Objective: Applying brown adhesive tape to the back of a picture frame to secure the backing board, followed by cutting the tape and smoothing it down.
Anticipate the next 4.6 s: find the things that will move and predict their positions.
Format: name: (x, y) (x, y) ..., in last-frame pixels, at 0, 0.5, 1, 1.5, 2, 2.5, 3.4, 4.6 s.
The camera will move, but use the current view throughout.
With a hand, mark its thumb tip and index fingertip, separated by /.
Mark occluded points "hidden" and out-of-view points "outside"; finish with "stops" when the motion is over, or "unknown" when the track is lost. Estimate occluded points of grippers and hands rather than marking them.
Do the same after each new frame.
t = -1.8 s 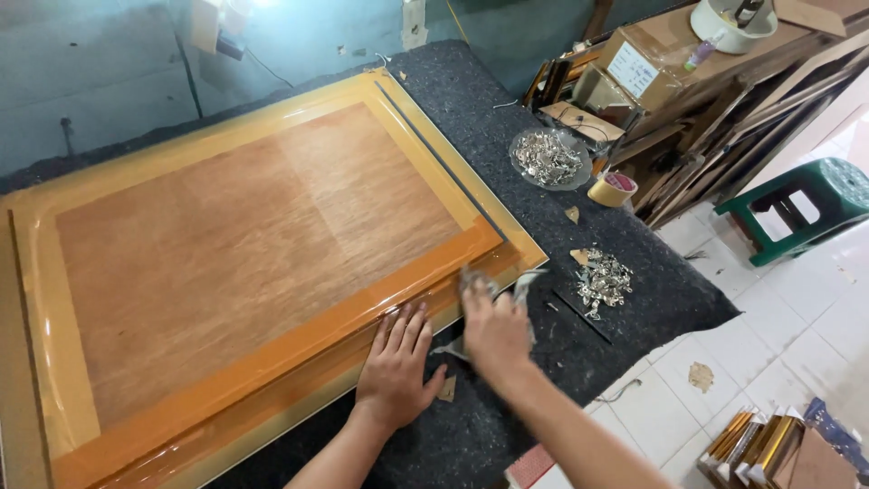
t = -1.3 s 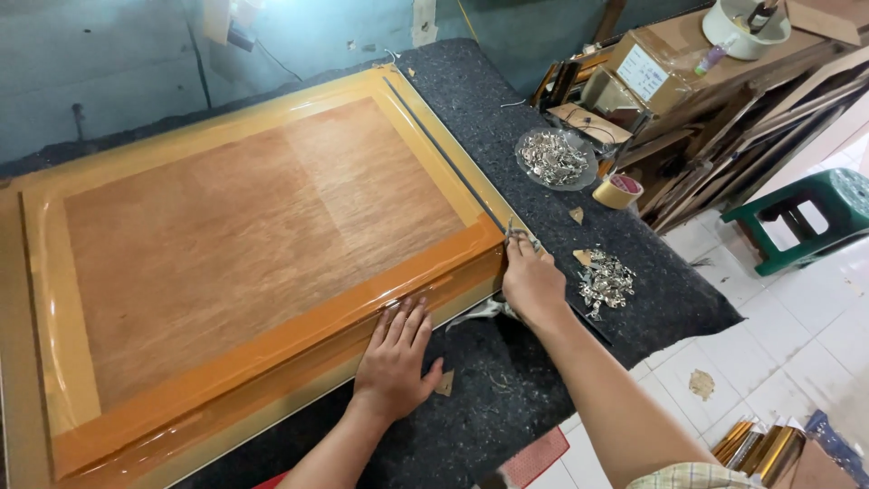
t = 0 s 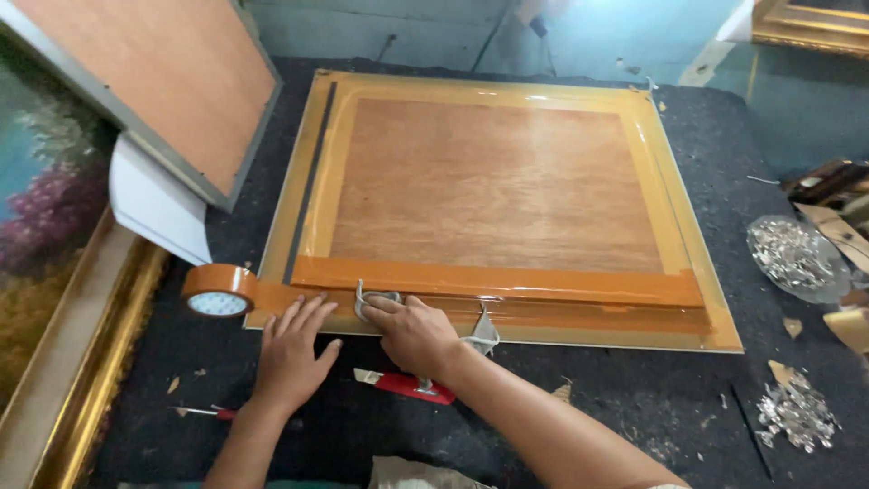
brown adhesive tape roll: (220, 291) (220, 291) (213, 283) (204, 283) (203, 280) (190, 277) (182, 285) (183, 285)
grey cloth rag: (448, 326) (472, 352) (339, 341) (347, 343) (324, 336) (354, 326) (361, 351) (499, 350)
red utility knife: (407, 386) (407, 386) (407, 386) (407, 386) (407, 386) (407, 386) (407, 386) (364, 366)
left hand: (338, 343)/(335, 305) (275, 335)/(277, 314) (229, 277)/(173, 275) (222, 291)/(163, 267) (208, 278)/(167, 264) (207, 283)/(155, 259) (212, 292)/(137, 267) (243, 324)/(235, 314)
right hand: (390, 333)/(359, 308) (457, 334)/(437, 305) (269, 324)/(249, 292) (313, 332)/(296, 299) (261, 329)/(249, 295) (262, 313)/(250, 285) (339, 338)/(329, 318) (371, 389)/(387, 378)

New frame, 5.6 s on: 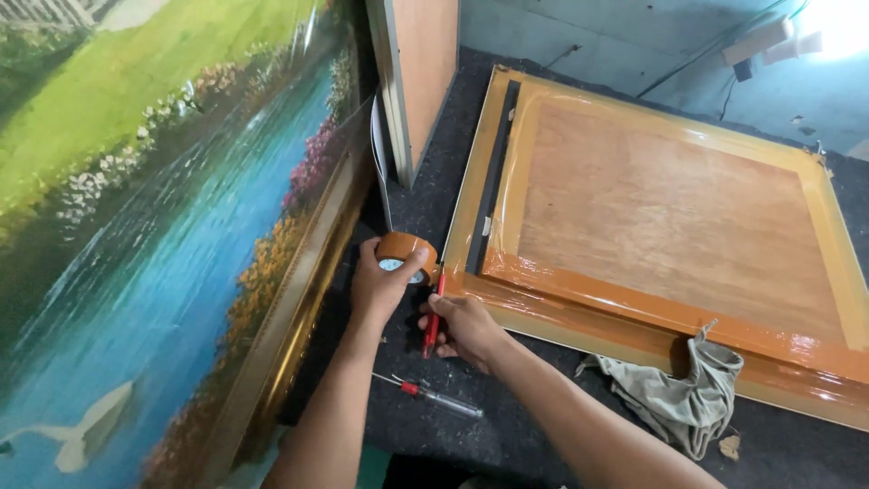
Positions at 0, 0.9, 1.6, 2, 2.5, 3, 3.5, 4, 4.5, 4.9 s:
brown adhesive tape roll: (405, 258) (405, 258) (382, 292) (510, 317) (721, 369) (867, 429) outside outside outside outside
grey cloth rag: (679, 391) (679, 391) (679, 391) (692, 396) (681, 412) stops
red utility knife: (433, 319) (425, 344) (535, 391) stops
left hand: (433, 252)/(386, 243) (429, 251)/(382, 241) (378, 296)/(356, 279) (503, 328)/(475, 309) (713, 376)/(683, 349) (843, 441)/(844, 422) outside outside (866, 425)/(867, 383) (855, 423)/(858, 386)
right hand: (433, 295)/(422, 310) (424, 319)/(408, 337) (542, 377)/(543, 372) (611, 418)/(620, 421) (771, 373)/(734, 357) outside outside outside outside outside

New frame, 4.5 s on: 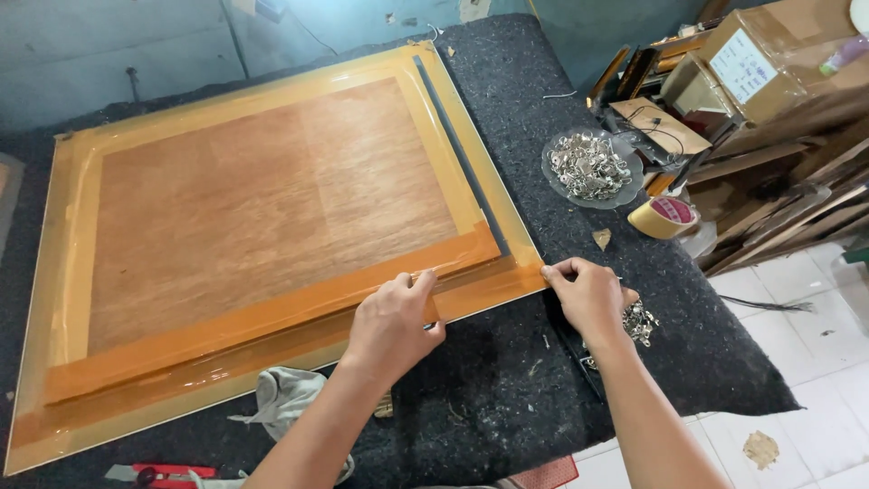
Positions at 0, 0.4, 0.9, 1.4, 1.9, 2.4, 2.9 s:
right hand: (547, 271)/(548, 279) (548, 270)/(563, 258) (540, 282)/(542, 263) (533, 301)/(550, 263) (502, 326)/(507, 278) (527, 328)/(546, 283) (525, 327)/(542, 289)

